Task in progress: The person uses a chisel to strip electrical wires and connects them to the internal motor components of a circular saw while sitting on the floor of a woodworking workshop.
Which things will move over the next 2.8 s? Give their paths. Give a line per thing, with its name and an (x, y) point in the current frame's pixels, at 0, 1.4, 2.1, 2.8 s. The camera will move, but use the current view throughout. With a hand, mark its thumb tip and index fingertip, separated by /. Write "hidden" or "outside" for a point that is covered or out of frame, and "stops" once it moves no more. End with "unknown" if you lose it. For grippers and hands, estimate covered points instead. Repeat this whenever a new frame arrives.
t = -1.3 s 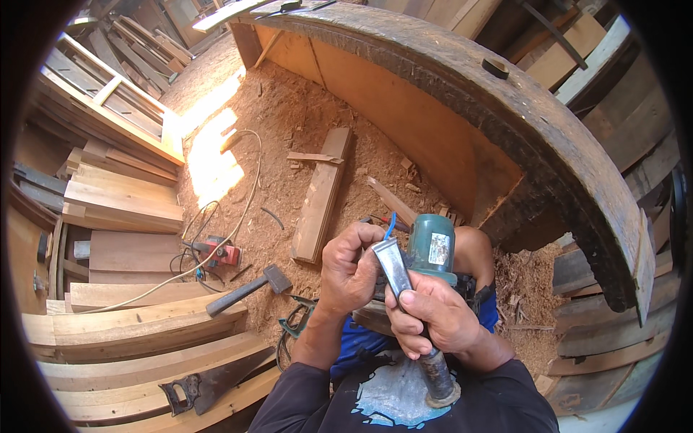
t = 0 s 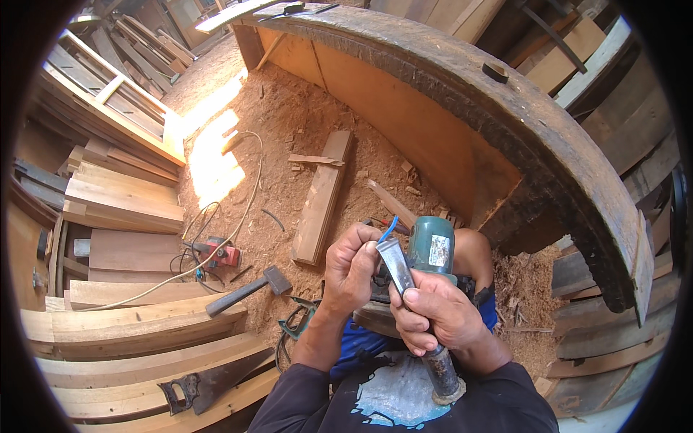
wide steel chisel: (416, 310) (446, 261) (441, 260) (415, 312)
blue electrical wire: (388, 231) (407, 249) (407, 248) (393, 229)
left hand: (371, 242)/(382, 244) (401, 257)/(393, 258) (395, 258)/(396, 263) (394, 246)/(385, 242)
right hand: (409, 289)/(395, 302) (412, 252)/(416, 242) (423, 228)/(409, 237) (406, 291)/(391, 298)

